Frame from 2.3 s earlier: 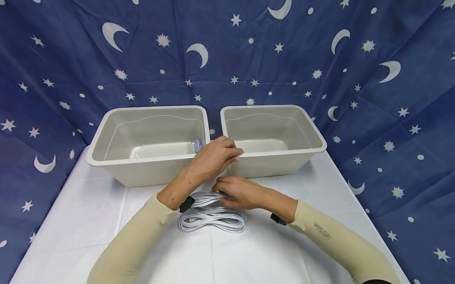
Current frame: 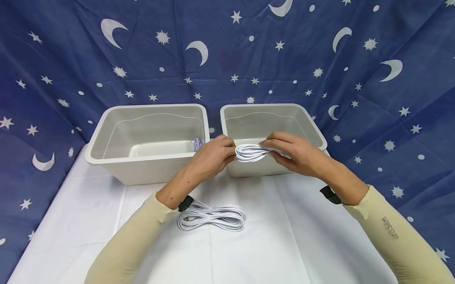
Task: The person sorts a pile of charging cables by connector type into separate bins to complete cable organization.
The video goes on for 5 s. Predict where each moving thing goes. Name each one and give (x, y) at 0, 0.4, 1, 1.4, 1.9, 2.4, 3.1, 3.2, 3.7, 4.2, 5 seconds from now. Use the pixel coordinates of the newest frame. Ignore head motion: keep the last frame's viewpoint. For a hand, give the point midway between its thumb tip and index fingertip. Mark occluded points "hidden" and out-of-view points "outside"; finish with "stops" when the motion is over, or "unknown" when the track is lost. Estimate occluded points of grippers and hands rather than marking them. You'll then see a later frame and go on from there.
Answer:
coiled white charging cable: (264, 150) (270, 141) hidden hidden hidden hidden hidden hidden hidden hidden hidden
right hand: (265, 151) (271, 143) (270, 143) (263, 153) (253, 168) (237, 185) (216, 211) (213, 214) (208, 222) stops

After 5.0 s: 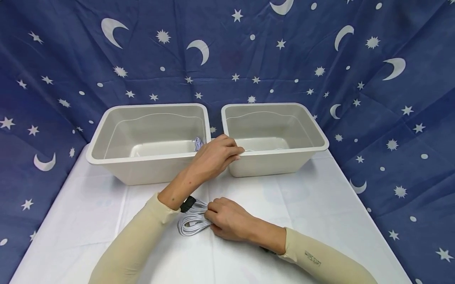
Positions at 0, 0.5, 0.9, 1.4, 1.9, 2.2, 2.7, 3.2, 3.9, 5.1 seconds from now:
coiled white charging cable: (210, 217) (213, 217) (218, 215) (227, 206) (241, 193) (252, 180) (266, 158) (275, 145) (251, 147) (251, 147)
right hand: (211, 221) (215, 219) (219, 215) (229, 203) (243, 190) (253, 178) (267, 157) (275, 145) (276, 144) (240, 180)

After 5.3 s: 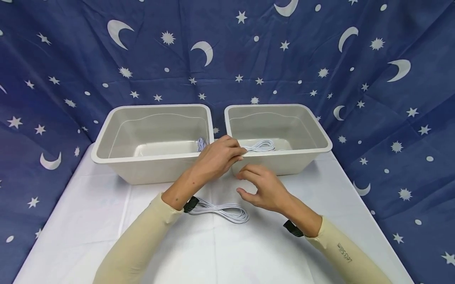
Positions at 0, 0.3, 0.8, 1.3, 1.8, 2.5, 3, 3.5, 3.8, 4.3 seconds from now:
coiled white charging cable: (216, 209) (216, 209) (216, 209) (216, 209) (216, 208) (220, 207) (226, 203) (233, 200) (239, 197) (248, 188)
right hand: (236, 185) (227, 192) (215, 205) (210, 211) (215, 209) (221, 205) (226, 204) (234, 201) (240, 198) (249, 187)

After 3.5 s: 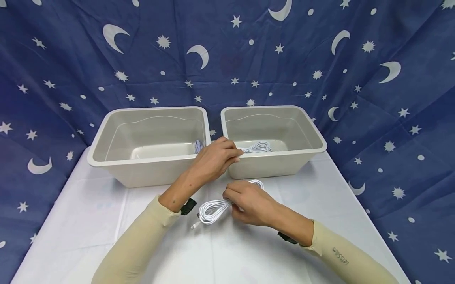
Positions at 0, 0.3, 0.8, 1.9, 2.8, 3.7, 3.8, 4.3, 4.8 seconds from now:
coiled white charging cable: (230, 201) (235, 198) (244, 188) (275, 150) (278, 139) (264, 151) stops
right hand: (231, 202) (237, 199) (245, 188) (277, 151) (276, 140) (274, 143) (274, 143) (279, 151) (283, 164)

